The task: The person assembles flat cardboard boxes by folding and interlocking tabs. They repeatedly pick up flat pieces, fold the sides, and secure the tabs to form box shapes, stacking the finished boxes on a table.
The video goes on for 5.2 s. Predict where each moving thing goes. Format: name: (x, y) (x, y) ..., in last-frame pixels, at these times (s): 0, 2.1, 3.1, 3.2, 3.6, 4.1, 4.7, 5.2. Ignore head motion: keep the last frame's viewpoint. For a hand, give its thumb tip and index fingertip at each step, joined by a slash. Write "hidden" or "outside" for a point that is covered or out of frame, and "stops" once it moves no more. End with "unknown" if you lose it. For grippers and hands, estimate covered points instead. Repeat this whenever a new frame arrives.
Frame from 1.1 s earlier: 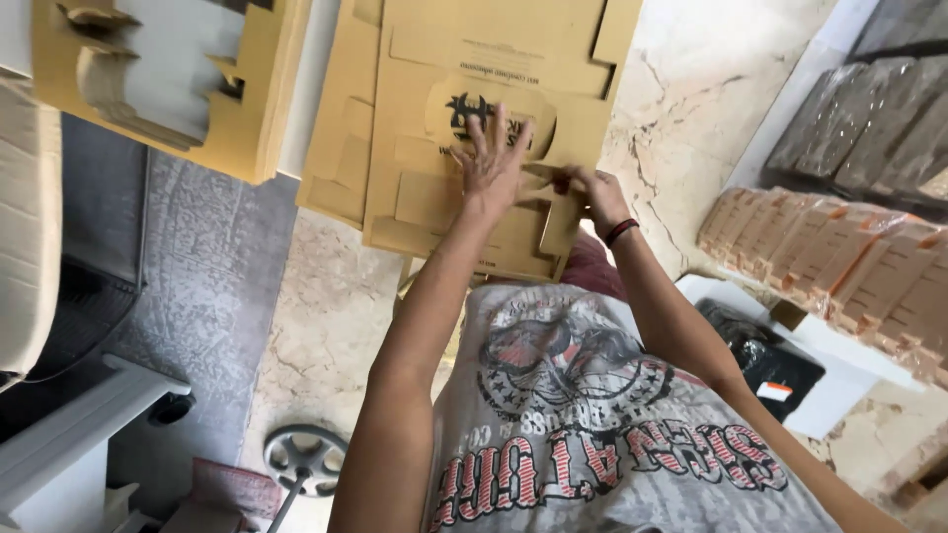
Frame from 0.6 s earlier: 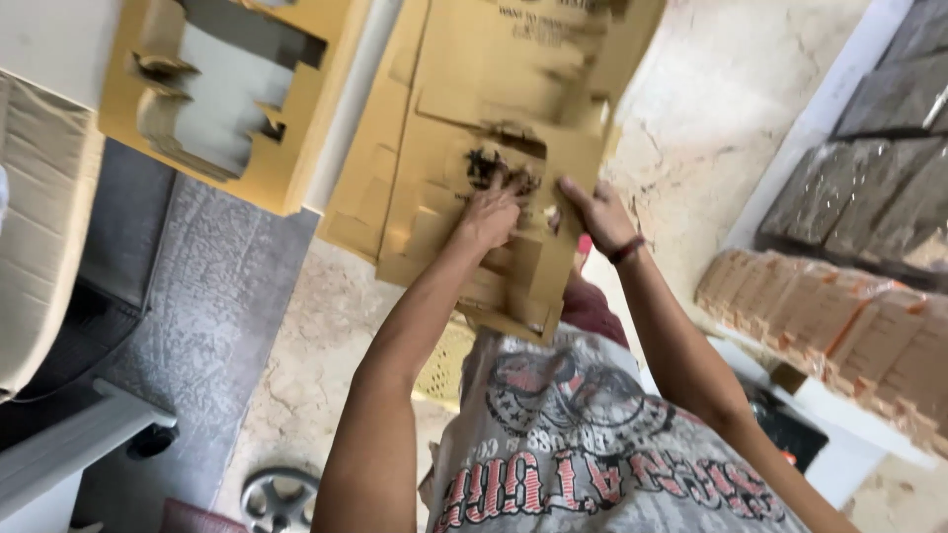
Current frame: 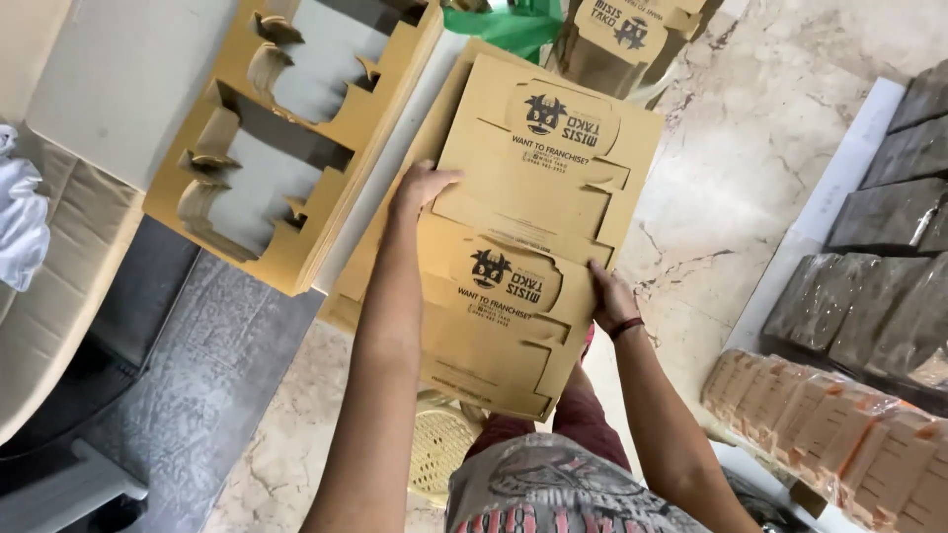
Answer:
die-cut cardboard sheet bundle (outer frame): (521, 244) (454, 272) (489, 254) (481, 247) (493, 243) (486, 238) (484, 243) (476, 251)
left hand: (461, 182)/(443, 178) (513, 354)/(489, 351) (465, 423)/(443, 420) (462, 424)/(436, 416) (452, 407)/(449, 402) (458, 401)/(447, 401) (449, 377)/(416, 405) (624, 125)/(527, 125)
right hand: (586, 259)/(584, 261) (410, 151)/(406, 140) (639, 156)/(642, 158) (636, 136)/(634, 137) (630, 128)/(643, 132) (624, 74)/(635, 83) (638, 141)/(649, 147) (643, 129)/(676, 136)

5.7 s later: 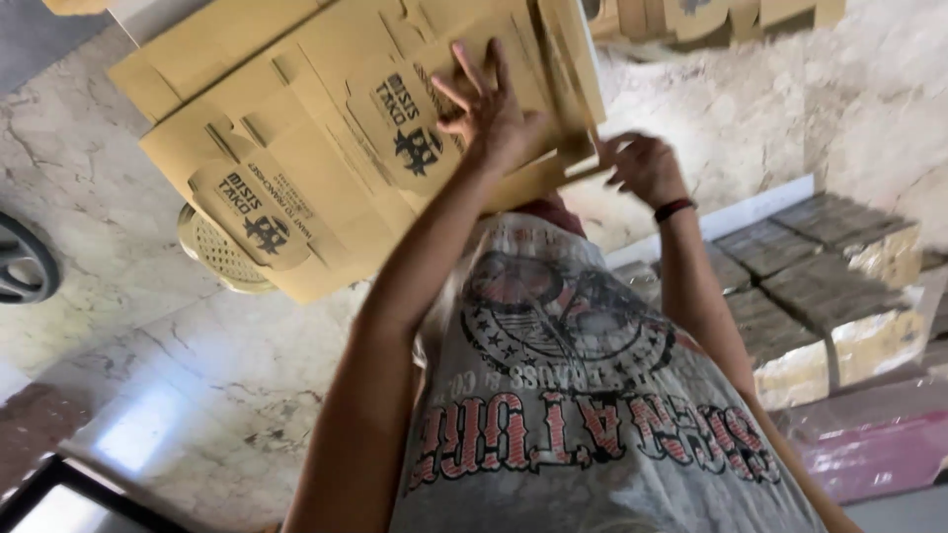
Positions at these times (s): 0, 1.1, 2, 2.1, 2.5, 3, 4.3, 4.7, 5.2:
die-cut cardboard sheet bundle (outer frame): (353, 136) (375, 139) (381, 136) (377, 134) (368, 118) (375, 132) (348, 128) stops
flat printed cardboard box blank: hidden hidden hidden hidden hidden (478, 90) outside outside outside
left hand: (541, 115)/(491, 41) (434, 134)/(506, 125) (428, 130)/(496, 130) (406, 131)/(493, 126) (505, 183)/(514, 100) (549, 198)/(569, 175) (733, 79)/(737, 83) (678, 12)/outside outside
right hand: (604, 150)/(605, 150) (483, 174)/(484, 184) (478, 186)/(480, 185) (482, 185)/(478, 193) (593, 133)/(593, 139) (592, 135)/(590, 142) outside outside outside

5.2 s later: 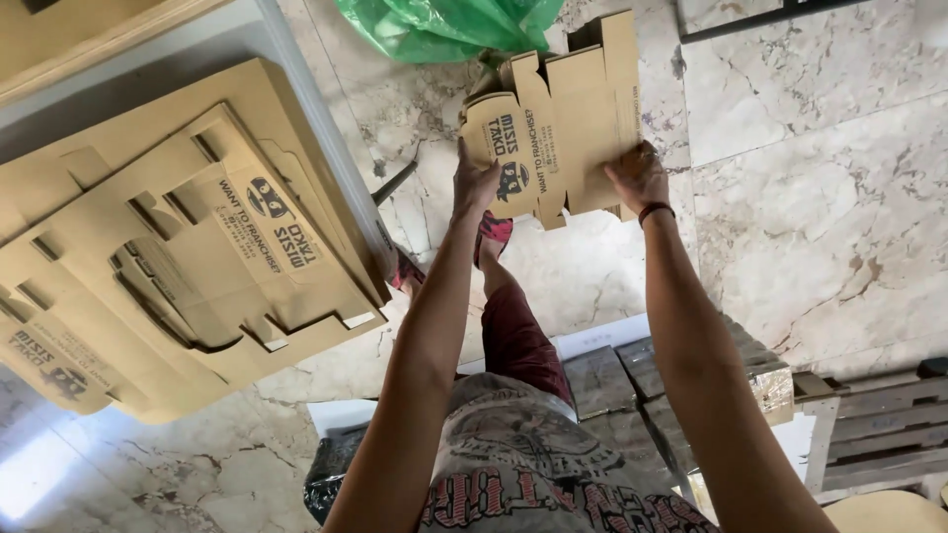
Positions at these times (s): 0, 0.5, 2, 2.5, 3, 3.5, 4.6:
die-cut cardboard sheet bundle (outer frame): (148, 274) (148, 274) (170, 290) (178, 294) (159, 313) (166, 297) (202, 281)
flat printed cardboard box blank: (555, 130) (558, 150) stops
left hand: (502, 165)/(464, 137) (470, 349)/(473, 313) (99, 409)/(121, 401) (59, 427)/(120, 392) (31, 429)/(24, 394) (36, 423)/(49, 401) (213, 348)/(138, 305)
right hand: (602, 171)/(629, 159) (507, 420)/(509, 393) outside (217, 367)/(229, 359) (204, 378)/(212, 367) (206, 379)/(222, 362) (184, 396)/(206, 416)

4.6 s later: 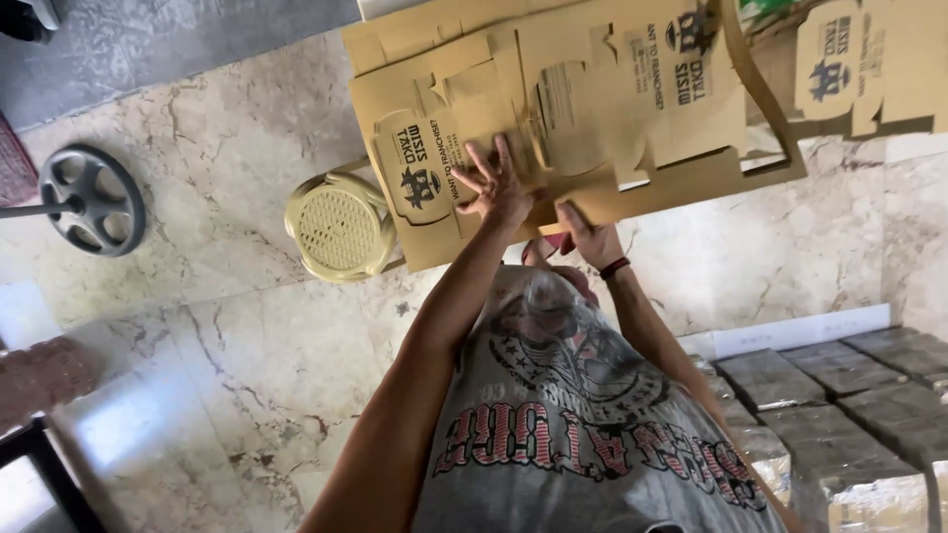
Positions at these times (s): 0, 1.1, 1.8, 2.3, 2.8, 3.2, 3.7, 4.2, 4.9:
die-cut cardboard sheet bundle (outer frame): (555, 126) (544, 153) (549, 155) (541, 151) (536, 142) (543, 137) (524, 127) (514, 132) (525, 133)
left hand: (537, 198)/(499, 139) (490, 194)/(516, 140) (463, 206)/(511, 172) (463, 200)/(512, 175) (464, 198)/(502, 165) (440, 184)/(439, 141) (422, 217)/(385, 222) (409, 229)/(381, 220) (406, 220)/(380, 211)
right hand: (559, 207)/(559, 238) (534, 221)/(526, 234) (480, 227)/(473, 251) (471, 224)/(478, 254) (462, 204)/(467, 212) (493, 216)/(506, 226) (725, 109)/(767, 99) (705, 142)/(715, 134) (714, 144)/(721, 144)

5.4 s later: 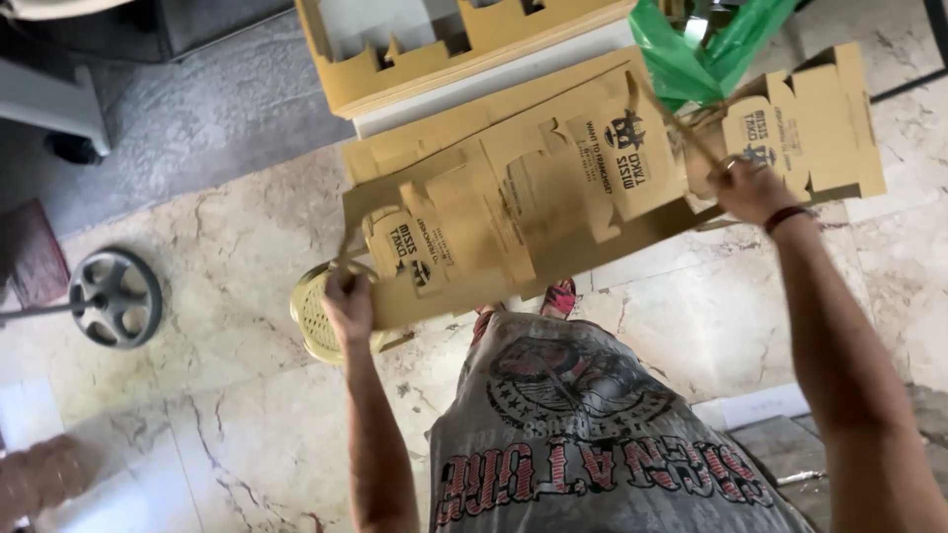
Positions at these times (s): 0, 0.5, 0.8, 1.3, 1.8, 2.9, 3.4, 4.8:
die-cut cardboard sheet bundle (outer frame): (526, 207) (515, 156) (510, 90) outside outside (460, 13) stops
flat printed cardboard box blank: (444, 244) (444, 244) (444, 244) (444, 244) (444, 244) (458, 239) (450, 233) (606, 190)
left hand: (364, 271)/(364, 264) (254, 186)/(239, 160) (232, 118)/(217, 96) outside (318, 23)/(271, 17) (375, 226)/(328, 212) (407, 263)/(366, 250) (540, 204)/(527, 182)
right hand: (712, 174)/(719, 185) (831, 11)/(821, 9) outside outside outside (534, 206)/(535, 180) (495, 263)/(502, 222) (690, 186)/(700, 179)

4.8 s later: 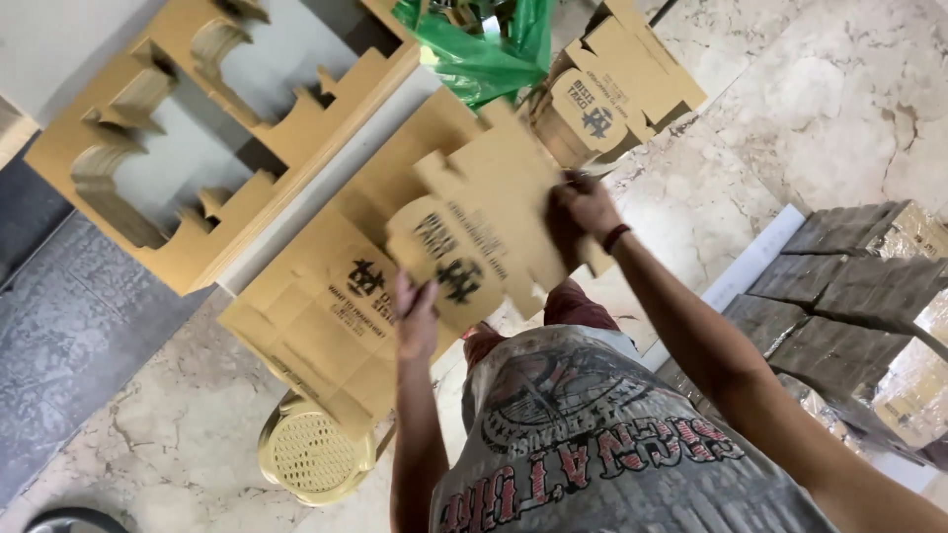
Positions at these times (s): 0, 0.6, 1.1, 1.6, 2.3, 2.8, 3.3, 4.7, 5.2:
flat printed cardboard box blank: (489, 222) (632, 80) (603, 89) (606, 82) (595, 96) stops
left hand: (435, 277)/(413, 262) (594, 126)/(575, 115) (583, 95)/(543, 91) (587, 115)/(556, 101) (262, 374)/(238, 364) (249, 306)/(239, 297) (253, 305)/(236, 305) (145, 386)/(137, 355) (333, 381)/(350, 374)
right hand: (556, 186)/(561, 173) (688, 42)/(691, 29) (662, 83)/(677, 85) (679, 69)/(703, 67) (555, 207)/(562, 205) (548, 210)/(554, 210) (552, 215)/(552, 216) (306, 272)/(317, 259) (282, 245)/(266, 230)

